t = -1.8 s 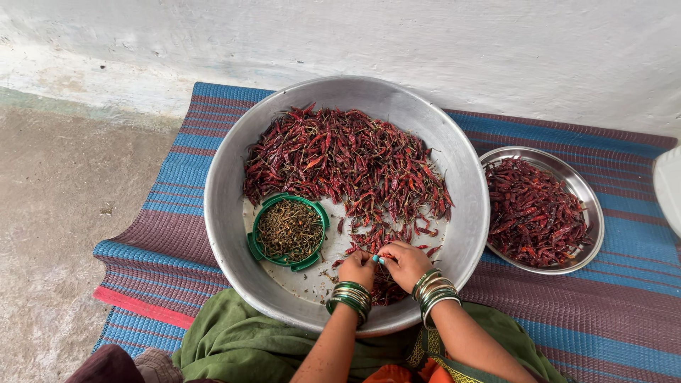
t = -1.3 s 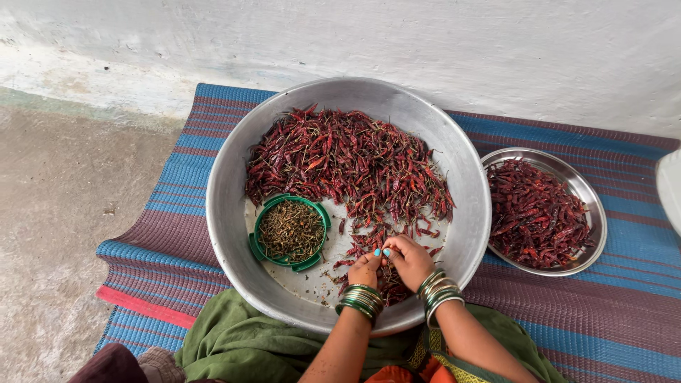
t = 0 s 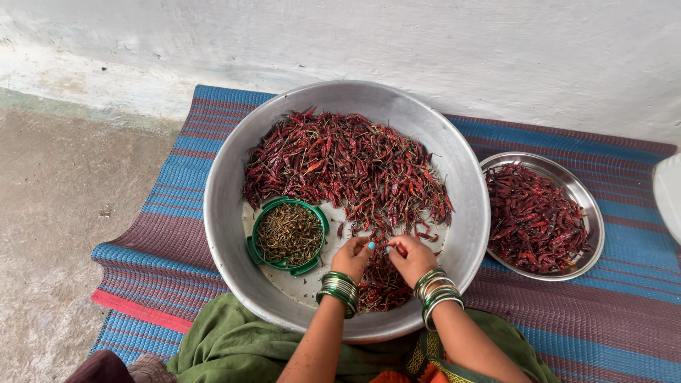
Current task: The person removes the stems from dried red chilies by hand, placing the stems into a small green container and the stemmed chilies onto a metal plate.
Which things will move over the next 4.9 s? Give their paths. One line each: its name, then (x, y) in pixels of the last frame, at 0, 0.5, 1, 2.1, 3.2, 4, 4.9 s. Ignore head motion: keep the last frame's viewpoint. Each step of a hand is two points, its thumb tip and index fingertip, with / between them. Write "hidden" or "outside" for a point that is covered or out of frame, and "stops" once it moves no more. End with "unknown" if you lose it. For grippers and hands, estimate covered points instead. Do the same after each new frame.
handful of dried red chilies: (389, 249) (390, 259) (391, 258) (392, 262) (389, 258) hidden (387, 264)
bunch of chili stems: hidden hidden hidden hidden hidden (345, 263) (358, 267)
left hand: (373, 246)/(368, 241) (373, 256)/(366, 256) (370, 255)/(371, 261) (280, 234)/(271, 228) (367, 257)/(369, 262) (338, 250)/(343, 249) (375, 272)/(374, 268)
right hand: (390, 251)/(392, 244) (380, 264)/(381, 256) (381, 261)/(381, 255) (390, 266)/(389, 255) (377, 262)/(375, 259) (381, 280)/(382, 274) (376, 261)/(378, 263)

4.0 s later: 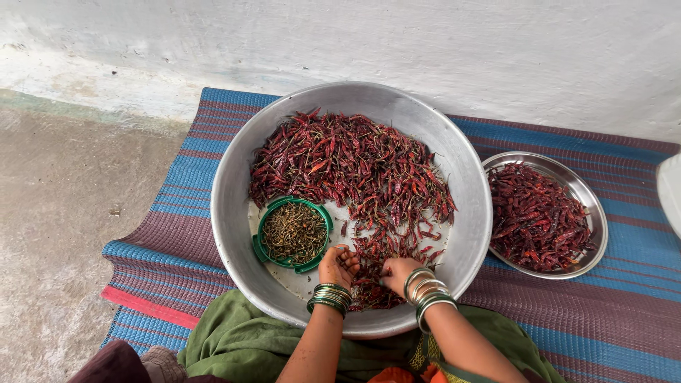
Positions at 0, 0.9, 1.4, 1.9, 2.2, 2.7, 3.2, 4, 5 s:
handful of dried red chilies: hidden (389, 262) (401, 265) (559, 198) hidden hidden hidden hidden hidden
bunch of chili stems: (347, 262) (360, 266) (367, 268) (365, 269) hidden hidden hidden hidden hidden
left hand: (340, 249)/(344, 248) (376, 270)/(376, 267) (376, 269)/(379, 264) (365, 264)/(372, 260) (344, 247)/(350, 242) (293, 224)/(283, 206) (367, 258)/(362, 261) (349, 256)/(355, 255) (362, 258)/(363, 258)
right hand: (382, 279)/(383, 272) (378, 260)/(380, 262) (392, 252)/(392, 255) (572, 186)/(563, 191) (495, 175)/(490, 172) (392, 244)/(394, 237) (375, 265)/(376, 259) (396, 245)/(398, 239) (373, 260)/(372, 253)

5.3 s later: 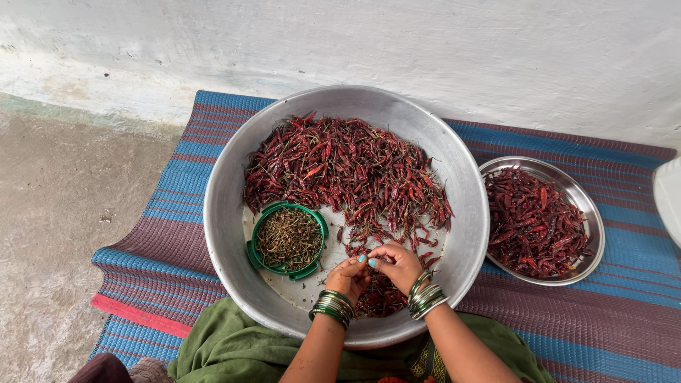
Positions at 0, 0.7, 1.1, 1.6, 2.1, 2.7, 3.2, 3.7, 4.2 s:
handful of dried red chilies: (383, 260) (389, 264) (392, 267) (389, 272) (391, 270) (390, 269) (391, 273) (390, 276) (411, 247)
left hand: (360, 261)/(362, 258) (355, 257)/(356, 267) (375, 263)/(374, 265) (377, 273)/(373, 272) (377, 276)/(375, 271) (375, 270)/(372, 267) (378, 276)/(376, 271) (379, 278)/(381, 273) (358, 257)/(366, 256)
right hand: (373, 262)/(371, 256) (407, 250)/(413, 249) (388, 252)/(384, 251) (382, 257)/(379, 256) (383, 259)/(384, 259) (384, 257)/(384, 258) (384, 260)/(384, 267) (381, 263)/(379, 268) (406, 225)/(408, 233)

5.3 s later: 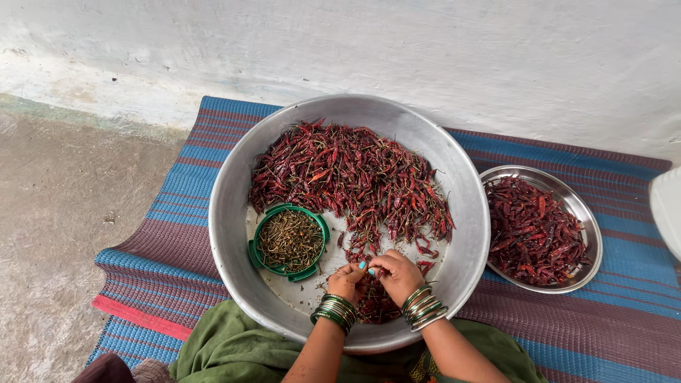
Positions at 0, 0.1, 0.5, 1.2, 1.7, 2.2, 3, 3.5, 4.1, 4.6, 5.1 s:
handful of dried red chilies: (378, 271) (381, 269) (380, 269) (377, 268) (387, 264) (414, 258) (390, 270) (386, 267) (391, 258) (371, 268) (382, 265)
left hand: (363, 264)/(361, 273) (362, 263)/(361, 270) (354, 261)/(361, 262) (368, 265)/(368, 270) (365, 262)/(365, 270) (322, 239)/(329, 242) (376, 268)/(374, 263) (368, 273)/(364, 269) (341, 258)/(344, 251) (359, 264)/(357, 264) (358, 265)/(358, 268)
right hand: (378, 273)/(371, 265) (376, 270)/(374, 262) (384, 250)/(383, 248) (375, 270)/(375, 263) (379, 266)/(374, 262) (410, 243)/(410, 237) (389, 257)/(390, 262) (375, 265)/(373, 266) (383, 248)/(379, 246) (373, 270)/(365, 260) (372, 267)/(369, 263)

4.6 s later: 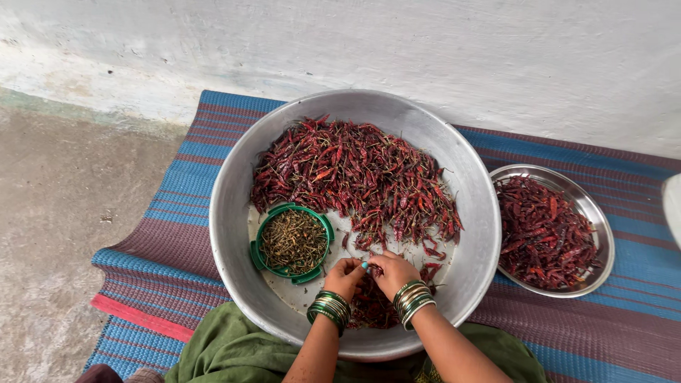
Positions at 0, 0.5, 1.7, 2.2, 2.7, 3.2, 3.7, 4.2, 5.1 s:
handful of dried red chilies: (375, 270) (386, 268) (391, 275) (392, 275) (390, 278) (392, 278) (398, 284) (389, 284) (562, 208)
left hand: (362, 266)/(360, 266) (361, 267)/(361, 269) (376, 279)/(379, 282) (375, 284)/(375, 279) (376, 281)/(373, 277) (368, 274)/(369, 286) (360, 267)/(368, 270) (371, 267)/(373, 272) (306, 228)/(311, 225)
right hand: (377, 273)/(369, 262) (376, 270)/(373, 265) (380, 270)/(380, 271) (381, 271)/(387, 275) (379, 269)/(385, 274) (380, 274)/(376, 273) (389, 265)/(385, 272) (381, 265)/(379, 281) (583, 192)/(572, 194)

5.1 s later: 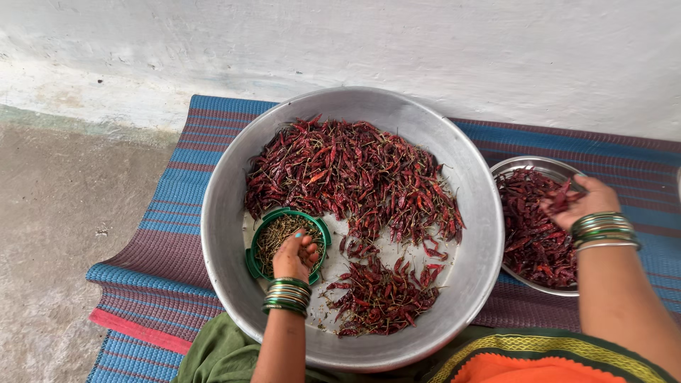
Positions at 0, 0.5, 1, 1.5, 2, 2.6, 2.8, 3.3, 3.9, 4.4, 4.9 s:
small heap of dried red chilies: (383, 295) (383, 295) (387, 296) (418, 270) (400, 253) (396, 308) stops
dried red chili: hidden hidden hidden hidden hidden (392, 261) (385, 268) (399, 278) (394, 265) (396, 263) hidden
left hand: (299, 233)/(304, 230) (276, 230)/(264, 221) (367, 313)/(367, 280) (401, 257)/(396, 241) (390, 239)/(398, 228) (385, 255)/(380, 249) (384, 269)/(377, 259) (387, 269)/(383, 269) (384, 260)/(384, 268) (381, 255)/(383, 261) (362, 274)/(368, 281)
right hand: (581, 181)/(570, 184) (398, 241)/(390, 229) (411, 304)/(401, 269) (411, 239)/(411, 255) (416, 244)/(410, 229) (410, 267)/(398, 258) (395, 276)/(392, 272) (395, 283)/(393, 269) (398, 272)/(396, 264) (403, 260)/(398, 255) (389, 302)/(400, 277)

